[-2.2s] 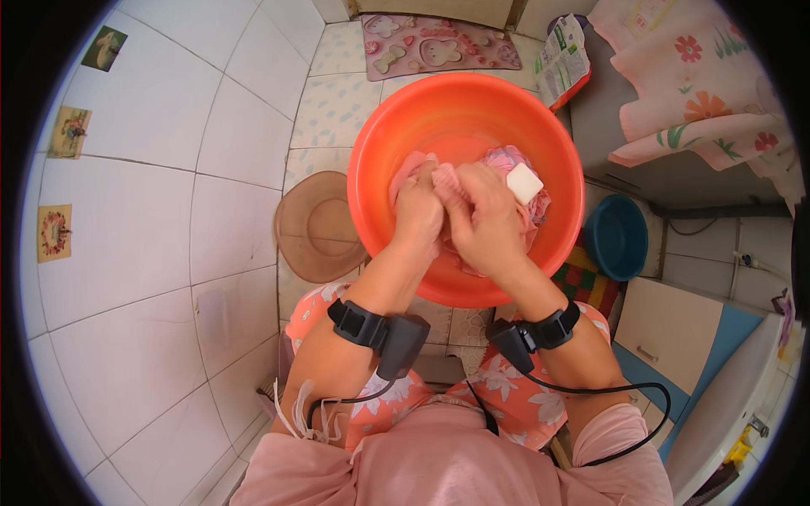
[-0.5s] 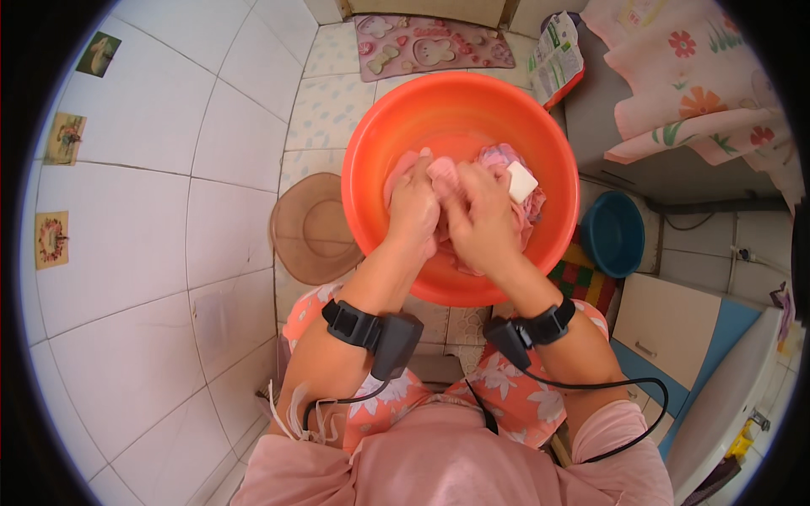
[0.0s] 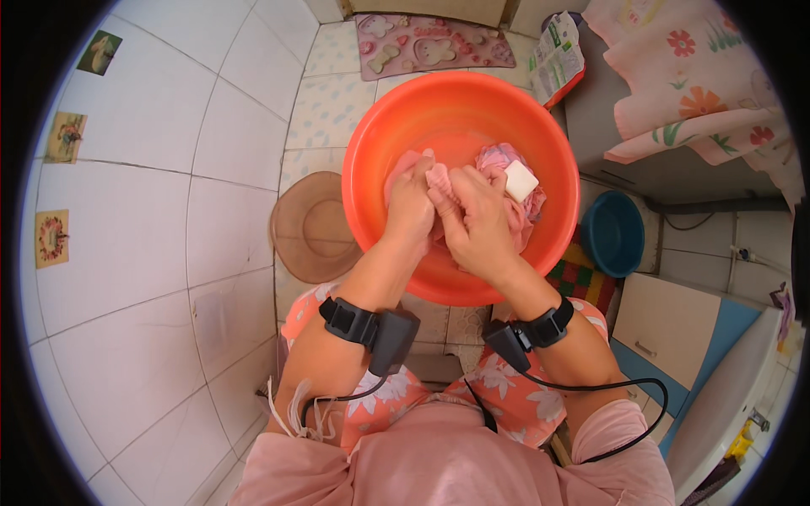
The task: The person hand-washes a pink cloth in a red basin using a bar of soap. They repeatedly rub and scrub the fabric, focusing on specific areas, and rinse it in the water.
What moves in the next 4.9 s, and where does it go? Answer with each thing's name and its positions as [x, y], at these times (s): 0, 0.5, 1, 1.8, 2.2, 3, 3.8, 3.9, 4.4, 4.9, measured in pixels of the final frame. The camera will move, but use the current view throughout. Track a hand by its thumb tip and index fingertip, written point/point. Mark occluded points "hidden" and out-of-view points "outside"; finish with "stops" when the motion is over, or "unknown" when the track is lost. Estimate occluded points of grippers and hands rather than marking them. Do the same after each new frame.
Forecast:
pink cloth: [439, 194] [445, 194] [455, 205] [447, 206] [450, 207] [434, 193] [439, 199] [431, 191] [456, 203] [454, 206]
left hand: [427, 151]/[445, 173] [410, 138]/[448, 159] [448, 166]/[458, 175] [428, 148]/[437, 169] [437, 189]/[444, 187] [423, 162]/[444, 169] [426, 155]/[445, 167] [424, 153]/[443, 167] [409, 131]/[445, 152] [437, 172]/[447, 176]
right hand: [443, 183]/[450, 180] [454, 181]/[453, 170] [488, 153]/[465, 161] [484, 154]/[464, 162] [489, 160]/[467, 161] [431, 189]/[449, 203] [432, 187]/[444, 203] [432, 184]/[442, 200] [495, 142]/[471, 153] [497, 146]/[471, 153]

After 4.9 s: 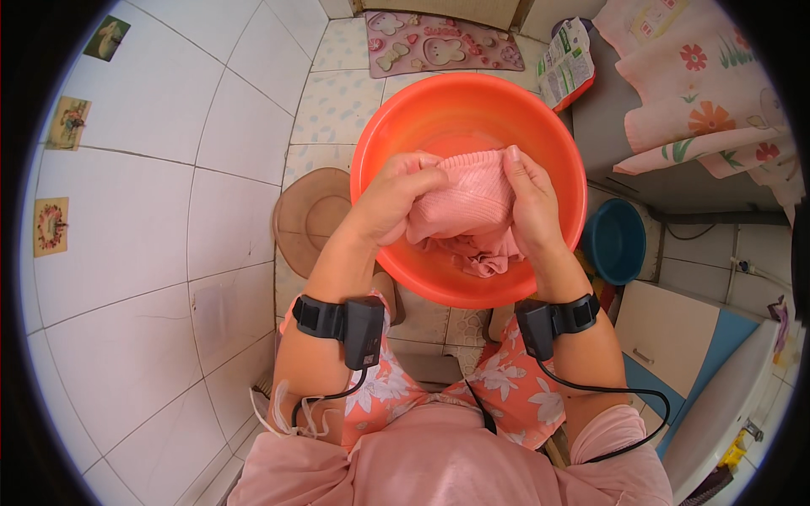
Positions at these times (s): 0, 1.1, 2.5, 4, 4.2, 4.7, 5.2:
pink cloth: [466, 209] [461, 212] [468, 209] [461, 193] [459, 193] [458, 198] [468, 206]
left hand: [450, 174]/[460, 178] [462, 181]/[461, 191] [452, 165]/[465, 169] [459, 173]/[436, 164] [461, 174]/[450, 150] [466, 189]/[456, 146] [453, 166]/[464, 173]
right hand: [510, 150]/[484, 156] [479, 186]/[475, 168] [503, 168]/[475, 169] [469, 238]/[453, 220] [473, 224]/[472, 196] [476, 207]/[493, 172] [510, 178]/[493, 165]

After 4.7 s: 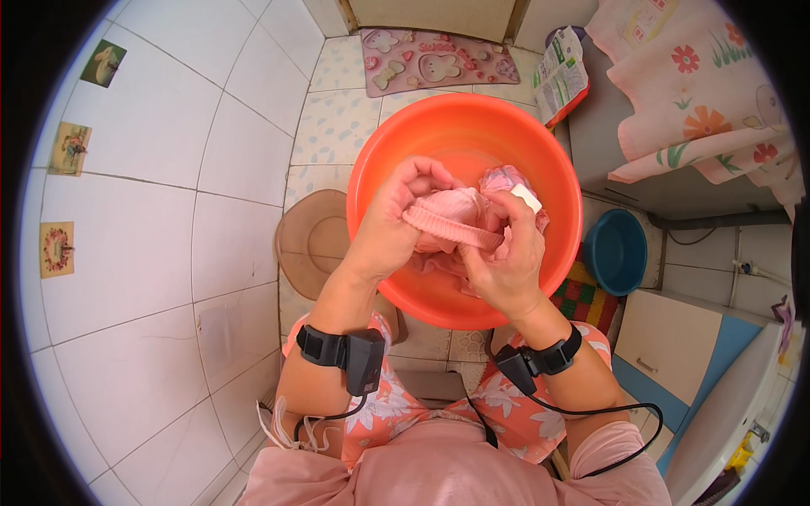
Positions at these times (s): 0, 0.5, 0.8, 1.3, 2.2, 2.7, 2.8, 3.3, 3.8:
pink cloth: [451, 225] [461, 232] [460, 231] [462, 240] [444, 233] [454, 216] [452, 214] [453, 210] [453, 225]
left hand: [458, 217]/[447, 174] [445, 193]/[458, 199] [440, 182]/[449, 174] [452, 207]/[457, 201] [417, 188]/[441, 191] [435, 151]/[426, 152] [442, 163]/[434, 162] [444, 165]/[436, 161] [436, 178]/[452, 186]
right hand: [469, 232]/[485, 198] [502, 202]/[486, 189] [494, 210]/[488, 200] [492, 208]/[488, 210] [463, 210]/[464, 208] [484, 230]/[484, 213] [482, 234]/[480, 216] [485, 237]/[483, 221] [474, 197]/[467, 186]

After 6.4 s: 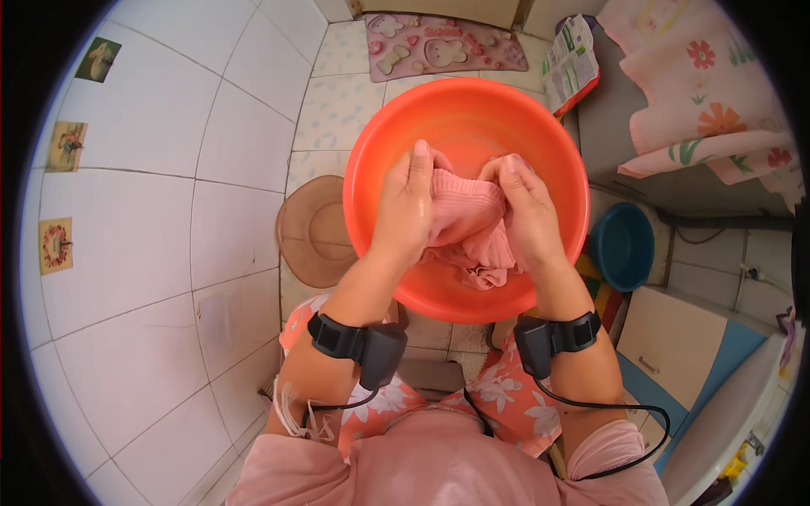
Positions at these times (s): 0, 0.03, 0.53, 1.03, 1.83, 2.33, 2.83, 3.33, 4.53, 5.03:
pink cloth: [466, 220] [468, 219] [465, 217] [463, 220] [461, 222] [459, 221] [443, 222] [446, 221] [447, 217] [433, 215]
left hand: [425, 147]/[444, 169] [427, 145]/[443, 163] [445, 166]/[443, 154] [444, 180]/[453, 192] [445, 184]/[442, 196] [438, 176]/[437, 182] [418, 185]/[420, 176] [436, 209]/[432, 175] [442, 201]/[443, 180] [430, 176]/[424, 184]
right hand: [488, 172]/[474, 187] [494, 169]/[477, 185] [506, 168]/[490, 170] [502, 170]/[488, 176] [503, 171]/[487, 182] [544, 143]/[538, 144] [514, 204]/[527, 166] [520, 199]/[528, 162] [468, 176]/[464, 175] [467, 198]/[468, 187]

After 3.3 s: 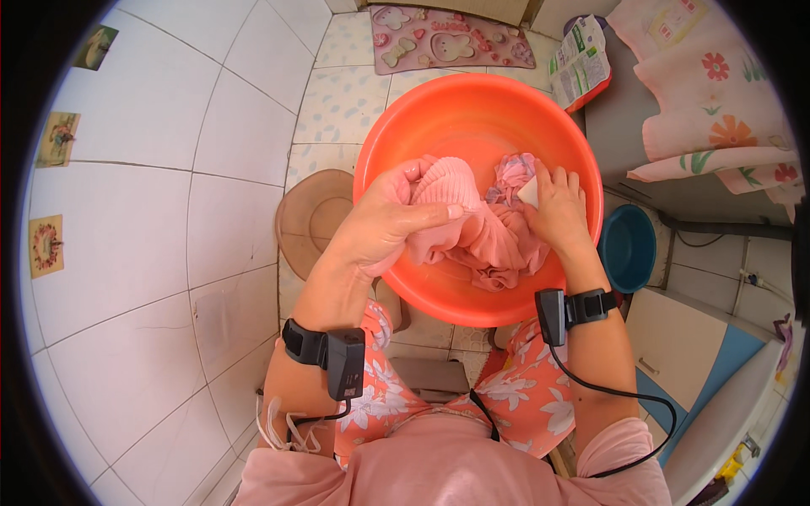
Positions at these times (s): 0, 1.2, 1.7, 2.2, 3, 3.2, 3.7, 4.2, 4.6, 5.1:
pink cloth: [466, 224] [464, 220] [451, 217] [460, 216] [464, 221] [470, 222] stops
left hand: [457, 212]/[450, 175] [462, 203]/[460, 180] [450, 176]/[443, 184] [464, 184]/[435, 193] [461, 185]/[453, 175] [462, 193]/[458, 177] [450, 228]/[450, 191] [463, 212]/[451, 196] [465, 220]/[453, 206] [467, 235]/[450, 240]
right hand: [530, 200]/[540, 163] [486, 177]/[481, 175] [485, 200]/[488, 189] [488, 201]/[492, 195] [499, 196]/[499, 192] [504, 186]/[497, 170] [497, 185]/[489, 186] [495, 245]/[495, 239] [465, 273]/[464, 267] [490, 228]/[498, 213]

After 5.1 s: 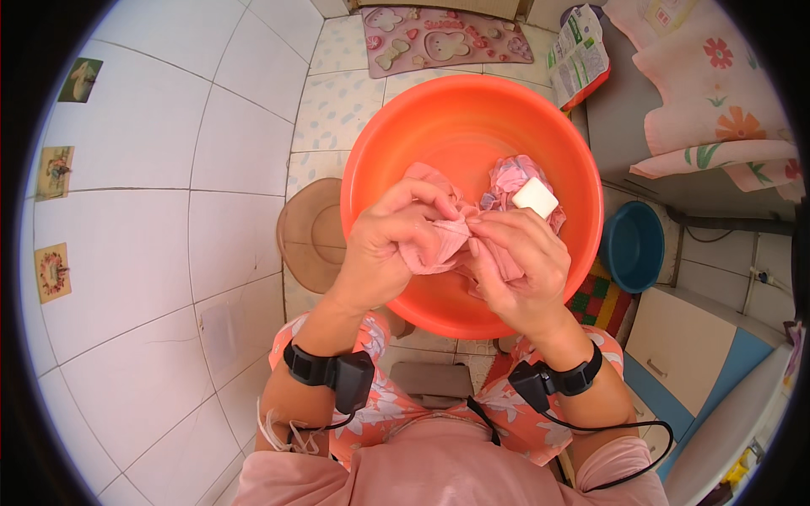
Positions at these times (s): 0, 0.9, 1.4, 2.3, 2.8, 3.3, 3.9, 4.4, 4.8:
left hand: [452, 251]/[432, 258] [432, 257]/[430, 263] [422, 250]/[413, 257] [425, 260]/[426, 250] [454, 246]/[446, 199] [438, 246]/[432, 243] [441, 250]/[442, 257] [439, 249]/[435, 253] [445, 248]/[434, 252]
right hand: [476, 242]/[481, 228] [471, 249]/[469, 246] [469, 256]/[473, 248] [489, 249]/[494, 252] [496, 244]/[509, 237] [504, 230]/[519, 224] [473, 256]/[486, 239] [499, 230]/[498, 227] [511, 224]/[505, 223]

